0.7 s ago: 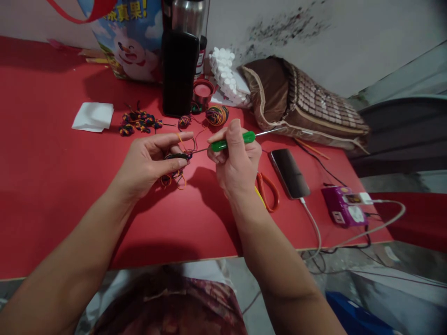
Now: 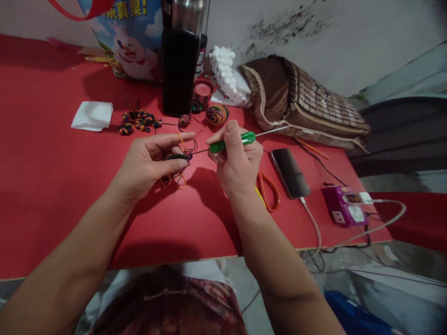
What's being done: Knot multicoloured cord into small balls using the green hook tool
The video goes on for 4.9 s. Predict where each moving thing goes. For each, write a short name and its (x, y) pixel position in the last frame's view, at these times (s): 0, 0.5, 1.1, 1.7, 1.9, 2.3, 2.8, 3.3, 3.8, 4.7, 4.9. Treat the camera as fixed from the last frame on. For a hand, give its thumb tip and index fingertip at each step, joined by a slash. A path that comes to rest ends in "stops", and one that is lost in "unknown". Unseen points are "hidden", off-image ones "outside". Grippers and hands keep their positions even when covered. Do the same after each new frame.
green-handled hook tool: (233, 142) (224, 150) (213, 159) (202, 167) (206, 166) (211, 155) (211, 147) (209, 148) stops
multicoloured cord with knotted end: (182, 159) (181, 159) (172, 155) (168, 148) (169, 148) (168, 150) (174, 147) (176, 148) (179, 148) (179, 147) (176, 146)
left hand: (194, 163)/(197, 136) (191, 160)/(194, 139) (182, 152)/(179, 130) (174, 143)/(176, 118) (172, 143)/(176, 117) (173, 147)/(179, 124) (185, 148)/(178, 119) (181, 143)/(176, 120) (189, 144)/(179, 118) (186, 145)/(176, 117) (182, 145)/(175, 116)
right hand: (229, 119)/(202, 139) (212, 134)/(197, 152) (174, 160)/(166, 148) (179, 156)/(172, 151) (181, 154)/(174, 152) (190, 145)/(187, 149) (203, 131)/(196, 135) (199, 130)/(192, 137) (199, 130)/(192, 136) (199, 134)/(189, 136) (201, 134)/(191, 137)

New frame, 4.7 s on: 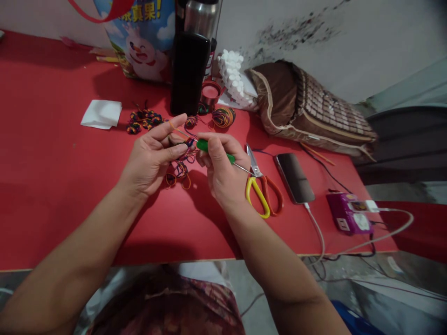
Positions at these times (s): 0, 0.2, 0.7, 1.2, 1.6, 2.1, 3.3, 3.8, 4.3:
green-handled hook tool: (215, 152) (218, 152) (227, 150) (229, 149) (229, 150) (229, 150) (225, 146) (228, 147) (230, 150)
multicoloured cord with knotted end: (187, 147) (184, 146) (180, 144) (178, 147) (180, 147) (179, 149) (182, 144) (180, 144) (176, 147)
left hand: (195, 146)/(186, 117) (191, 145)/(184, 117) (186, 145)/(183, 117) (179, 149)/(186, 122) (183, 149)/(188, 121) (178, 148)/(188, 124) (187, 144)/(183, 112) (183, 143)/(183, 111) (176, 145)/(186, 117)
right hand: (209, 136)/(198, 137) (211, 135)/(200, 138) (218, 131)/(205, 137) (221, 129)/(209, 142) (219, 131)/(207, 142) (219, 126)/(211, 143) (219, 122)/(208, 135) (219, 126)/(211, 138) (217, 127)/(210, 142)

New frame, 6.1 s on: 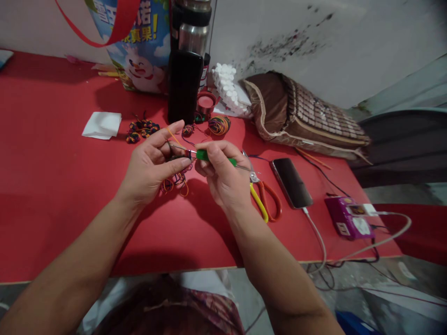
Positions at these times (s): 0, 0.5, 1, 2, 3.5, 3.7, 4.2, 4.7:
multicoloured cord with knotted end: (186, 157) (185, 156) (178, 153) (181, 156) (172, 153) (172, 154) (170, 156) (170, 158)
left hand: (194, 160)/(185, 124) (191, 157)/(181, 121) (182, 154)/(177, 118) (185, 158)/(173, 114) (174, 152)/(174, 120) (172, 153)/(174, 120) (171, 155)/(174, 122) (170, 157)/(174, 124)
right hand: (207, 142)/(199, 149) (204, 146)/(197, 147) (205, 141)/(199, 145) (203, 143)/(197, 147) (204, 150)/(201, 146) (204, 153)/(199, 146) (200, 155)/(194, 150) (198, 157)/(193, 154)

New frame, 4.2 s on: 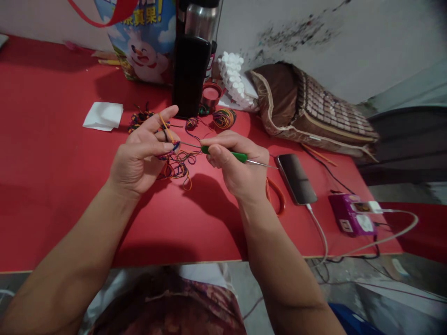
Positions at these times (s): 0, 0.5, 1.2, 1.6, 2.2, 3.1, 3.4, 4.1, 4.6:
multicoloured cord with knotted end: (175, 148) (174, 150) (175, 153) (179, 150) (187, 150) (182, 143) (188, 144) (187, 143) (184, 144)
left hand: (176, 146)/(179, 112) (175, 149)/(180, 114) (179, 150)/(182, 116) (186, 147)/(179, 106) (193, 148)/(179, 108) (184, 141)/(177, 112) (190, 144)/(173, 104) (191, 143)/(169, 100) (188, 142)/(165, 96)
right hand: (208, 146)/(200, 142) (206, 148)/(199, 146) (204, 149)/(200, 151) (210, 141)/(203, 140) (212, 133)/(199, 139) (206, 140)/(199, 135) (211, 136)/(202, 136) (213, 133)/(200, 134) (216, 132)/(205, 139)

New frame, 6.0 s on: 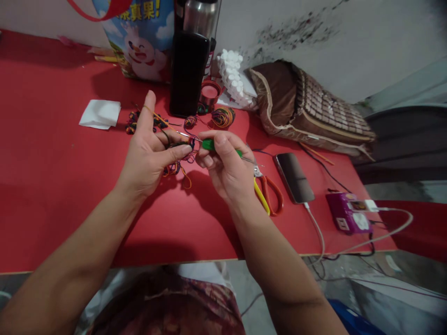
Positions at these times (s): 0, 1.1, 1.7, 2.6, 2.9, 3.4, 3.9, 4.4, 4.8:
green-handled hook tool: (222, 149) (217, 156) (223, 155) (227, 156) (228, 157) (230, 156) (218, 148) (214, 151) (208, 161)
multicoloured cord with knotted end: (189, 146) (187, 148) (181, 146) (175, 148) (174, 149) (173, 151) (193, 147) (190, 149) (190, 154)
left hand: (192, 149)/(152, 86) (186, 149)/(164, 101) (180, 147)/(163, 100) (177, 150)/(169, 102) (174, 150)/(173, 105) (170, 152)/(179, 111) (197, 153)/(167, 92) (197, 148)/(164, 96) (200, 152)/(177, 108)
right hand: (214, 130)/(202, 139) (208, 144)/(187, 139) (215, 139)/(200, 140) (214, 140)/(199, 143) (214, 141)/(199, 145) (221, 137)/(204, 145) (216, 128)/(197, 139) (207, 133)/(194, 140) (193, 151)/(186, 146)

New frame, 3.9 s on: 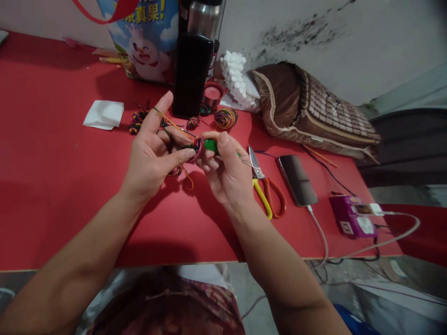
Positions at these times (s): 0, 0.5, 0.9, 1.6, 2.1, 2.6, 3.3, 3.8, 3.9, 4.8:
green-handled hook tool: (221, 149) (217, 152) (211, 162) (229, 156) (236, 155) (237, 154) (235, 157) (217, 166) (216, 166) (216, 173)
multicoloured cord with knotted end: (196, 148) (193, 150) (192, 154) (196, 172) (196, 169) (192, 164) (191, 163) (186, 157) (185, 158) (185, 152)
left hand: (200, 154)/(170, 93) (200, 149)/(168, 97) (203, 153)/(180, 109) (202, 178)/(195, 122) (199, 173)/(196, 121) (196, 167)/(194, 122) (195, 167)/(185, 119) (190, 155)/(178, 123) (191, 155)/(182, 126) (192, 149)/(179, 101)
right hand: (219, 129)/(200, 140) (211, 134)/(197, 141) (196, 153)/(189, 147) (234, 118)/(197, 148) (247, 118)/(212, 154) (251, 117)/(214, 155) (241, 124)/(209, 147) (207, 152)/(188, 160) (197, 160)/(184, 158) (194, 158)/(186, 157)

